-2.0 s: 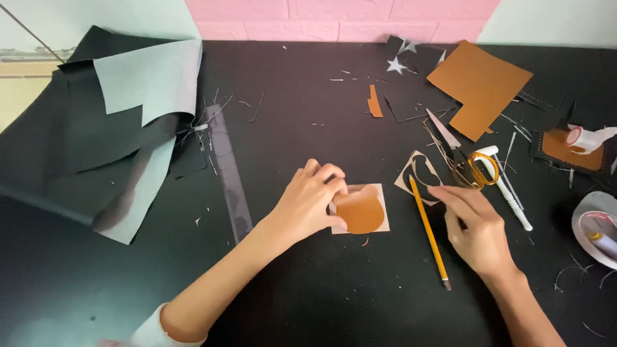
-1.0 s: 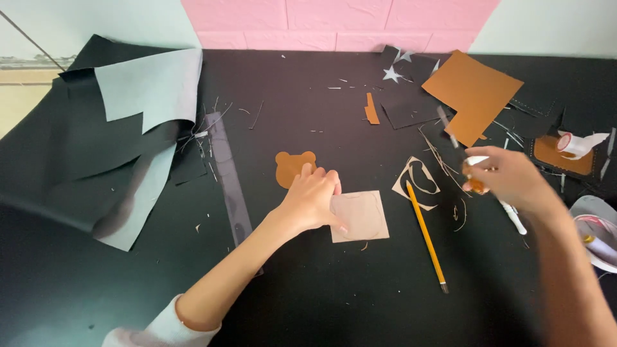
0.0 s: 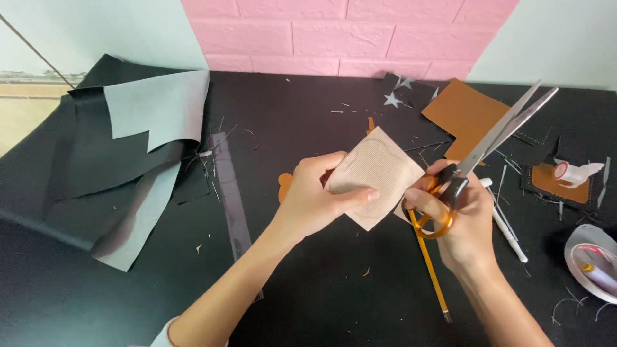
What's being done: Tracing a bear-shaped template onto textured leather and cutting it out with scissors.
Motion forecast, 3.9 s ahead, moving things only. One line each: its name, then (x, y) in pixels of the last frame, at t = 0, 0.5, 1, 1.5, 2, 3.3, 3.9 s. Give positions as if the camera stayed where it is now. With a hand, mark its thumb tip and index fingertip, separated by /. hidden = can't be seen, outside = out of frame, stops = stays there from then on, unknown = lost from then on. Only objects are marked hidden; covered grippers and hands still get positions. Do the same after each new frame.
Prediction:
beige textured leather square with traced outline: (374, 178) (377, 161) (385, 170) (367, 183) (373, 194) (366, 198) (362, 185)
scissors with amber and black handles: (463, 172) (424, 228) (423, 224) (419, 229) (426, 237) (425, 242) (420, 236)
left hand: (375, 192)/(368, 172) (373, 184)/(356, 142) (381, 200)/(354, 151) (376, 191)/(364, 163) (382, 202)/(367, 180) (379, 209)/(362, 175) (374, 202)/(363, 170)
right hand: (409, 191)/(423, 174) (429, 275)/(388, 238) (425, 276)/(380, 239) (424, 291)/(383, 249) (424, 293)/(384, 248) (411, 299)/(389, 231) (433, 299)/(395, 226)

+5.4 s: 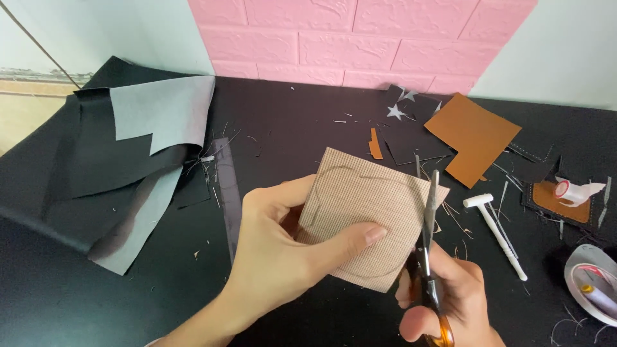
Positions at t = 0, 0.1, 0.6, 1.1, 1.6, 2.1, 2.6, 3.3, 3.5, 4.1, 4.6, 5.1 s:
beige textured leather square with traced outline: (367, 218) (366, 216) (357, 210) (364, 231) (371, 241) (371, 232) (371, 242) (361, 237) (357, 231) (350, 224) (358, 235) (352, 228)
scissors with amber and black handles: (425, 259) (424, 259) (423, 258) (428, 267) (434, 270) (437, 262) (436, 263) (429, 268) (427, 265) stops
left hand: (378, 230)/(366, 211) (376, 231)/(365, 208) (372, 229)/(352, 217) (379, 240)/(373, 223) (384, 254)/(377, 233) (385, 248)/(389, 214) (385, 252)/(389, 222) (379, 252)/(364, 242) (376, 248)/(359, 238) (369, 239)/(360, 222) (376, 246)/(366, 236) (369, 243)/(358, 225)
right hand: (417, 321)/(389, 258) (415, 321)/(391, 254) (407, 319)/(398, 279) (443, 332)/(382, 263) (450, 342)/(396, 293) (428, 327)/(416, 321) unknown

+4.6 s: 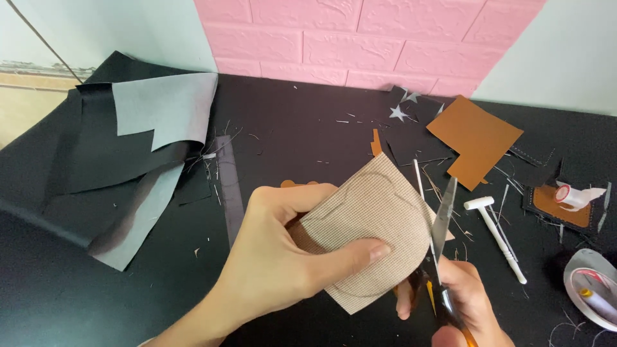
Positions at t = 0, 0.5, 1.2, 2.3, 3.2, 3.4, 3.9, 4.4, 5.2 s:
beige textured leather square with traced outline: (364, 233) (359, 226) (373, 206) (356, 212) (357, 219) (358, 220) (356, 221) (361, 231) (357, 226)
scissors with amber and black handles: (434, 266) (429, 264) (434, 258) (426, 261) (423, 265) stops
left hand: (383, 245)/(372, 235) (376, 241)/(365, 223) (395, 222)/(391, 209) (386, 228)/(372, 189) (385, 235)/(373, 220) (383, 237)/(372, 213) (379, 239)/(370, 210) (383, 247)/(374, 227) (377, 248)/(367, 225)
right hand: (451, 331)/(387, 266) (443, 336)/(395, 286) (438, 319)/(392, 282) (433, 321)/(393, 281) (432, 328)/(384, 273) (431, 326)/(390, 278) (431, 325)/(393, 285) (435, 337)/(383, 262) (430, 332)/(392, 292)

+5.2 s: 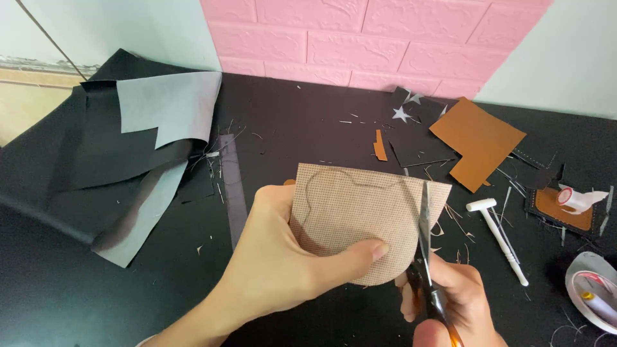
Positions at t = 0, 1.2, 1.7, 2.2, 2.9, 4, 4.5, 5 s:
beige textured leather square with traced outline: (361, 225) (368, 234) (378, 241) (374, 244) (366, 242) (379, 256) (394, 263) (397, 269)
scissors with amber and black handles: (423, 268) (427, 272) (436, 273) (433, 274) (425, 271) (433, 269) (430, 265) (429, 260)
left hand: (381, 247)/(371, 224) (388, 256)/(386, 235) (394, 263)/(405, 198) (389, 268)/(407, 200) (388, 236)/(373, 257) (403, 251)/(388, 235) (411, 254)/(373, 258) (414, 257)/(381, 264)
right hand: (433, 331)/(394, 291) (438, 338)/(397, 302) (416, 308)/(386, 300) (447, 332)/(395, 300) (444, 331)/(392, 299) (417, 303)/(400, 263) (406, 286)/(409, 298) (407, 285)/(418, 298)

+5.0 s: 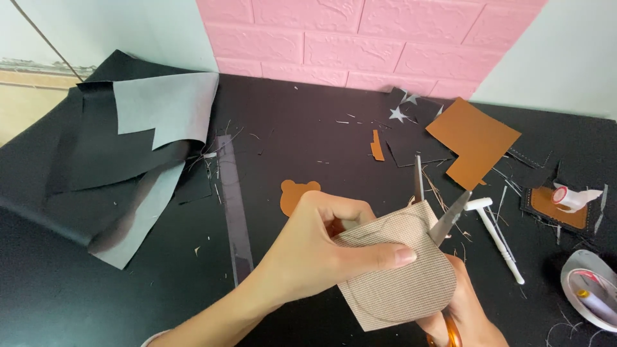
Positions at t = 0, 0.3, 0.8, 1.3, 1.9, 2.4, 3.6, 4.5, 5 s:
beige textured leather square with traced outline: (393, 267) (392, 268) (385, 263) (374, 260) (368, 264) (362, 257) (359, 230) (356, 210) (350, 202)
left hand: (410, 255)/(377, 262) (409, 255)/(368, 265) (401, 255)/(365, 261) (393, 252)/(352, 261) (389, 254)/(353, 261) (382, 250)/(363, 238) (371, 235)/(350, 154) (372, 226)/(351, 150) (366, 221)/(333, 134)
right hand: (404, 283)/(415, 296) (409, 288)/(424, 303) (416, 291)/(407, 292) (412, 288)/(390, 272) (409, 294)/(384, 262) (405, 291)/(394, 285) (407, 284)/(402, 298) (410, 287)/(397, 278) (407, 284)/(399, 294)

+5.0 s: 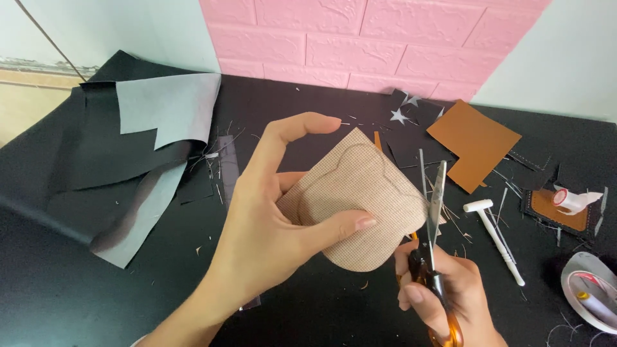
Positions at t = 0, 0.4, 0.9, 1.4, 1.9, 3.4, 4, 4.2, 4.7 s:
beige textured leather square with traced outline: (354, 201) (358, 188) (361, 185) (364, 189) (361, 180) (368, 183) (368, 184) (373, 179) (380, 175)
left hand: (370, 220)/(337, 134) (365, 208)/(317, 123) (387, 214)/(394, 195) (388, 224)/(391, 198) (383, 220)/(380, 198) (377, 222)/(377, 191) (376, 224)/(376, 193) (375, 221)/(372, 187) (387, 226)/(373, 177)
right hand: (409, 284)/(401, 294) (408, 283)/(401, 291) (407, 279)/(395, 288) (424, 309)/(395, 279) (421, 308)/(395, 278) (435, 320)/(391, 278) (432, 318)/(395, 285) (432, 319)/(396, 290) (428, 324)/(391, 288)

